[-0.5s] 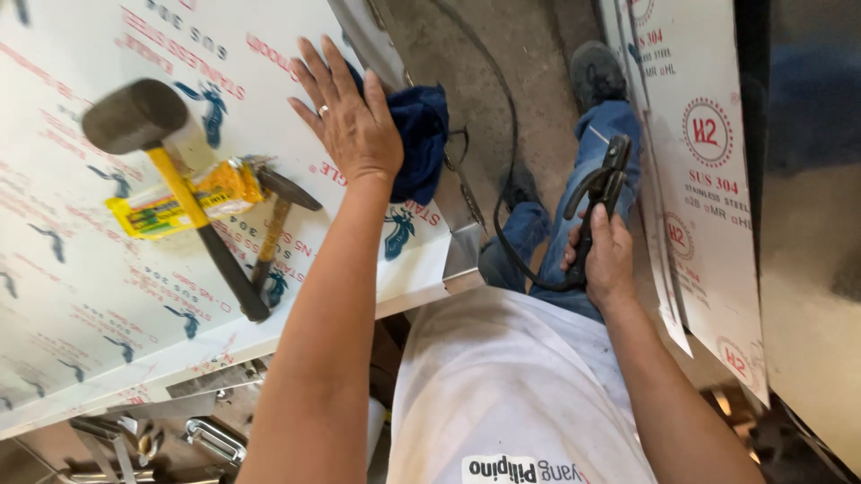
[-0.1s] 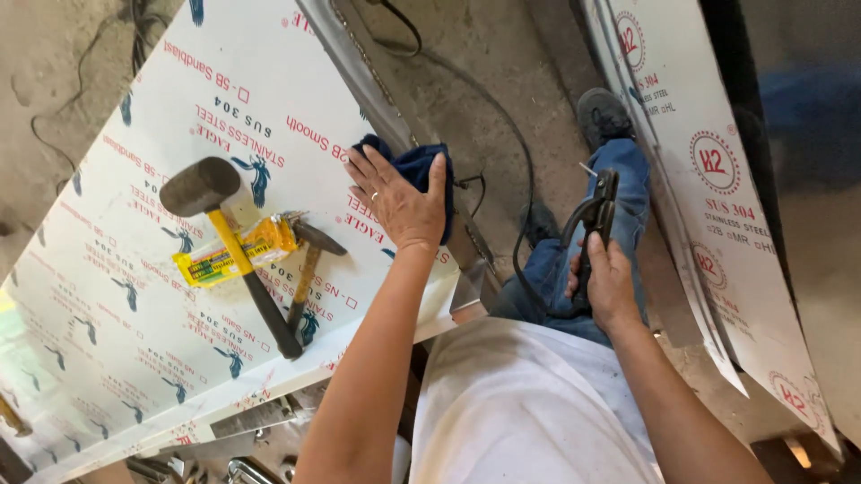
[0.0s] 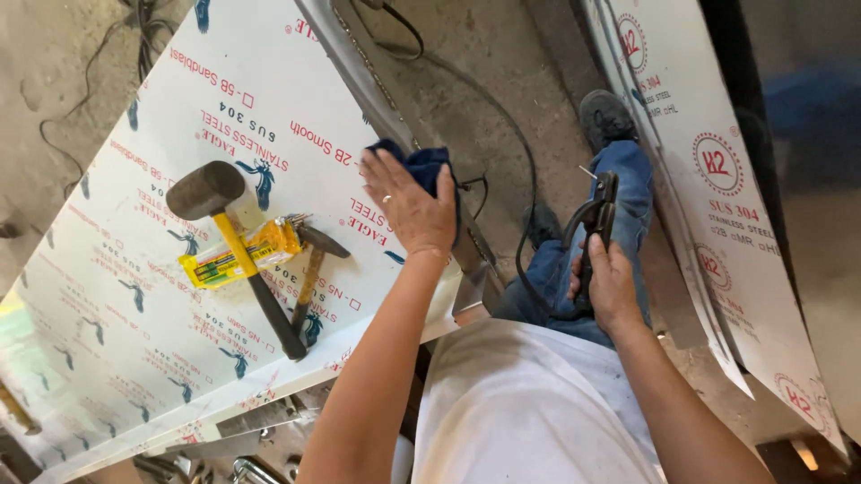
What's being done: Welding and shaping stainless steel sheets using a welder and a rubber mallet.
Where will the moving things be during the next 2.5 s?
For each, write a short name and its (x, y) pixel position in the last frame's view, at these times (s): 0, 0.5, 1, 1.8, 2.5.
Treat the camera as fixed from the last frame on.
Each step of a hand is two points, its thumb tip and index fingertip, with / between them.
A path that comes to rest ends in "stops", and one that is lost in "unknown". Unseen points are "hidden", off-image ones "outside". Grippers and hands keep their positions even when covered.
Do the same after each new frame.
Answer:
dark blue cloth rag: (425, 175) (460, 228) (453, 219) (456, 205) (380, 98)
black welding electrode holder: (596, 234) (597, 232) (600, 232) (611, 227) (613, 223)
left hand: (447, 170)/(376, 155) (486, 231)/(468, 212) (488, 237)/(465, 220) (458, 232)/(453, 227) (364, 122)/(358, 118)
right hand: (597, 239)/(582, 247) (598, 237)/(584, 247) (600, 238)/(585, 249) (606, 232)/(592, 243) (615, 231)/(599, 243)

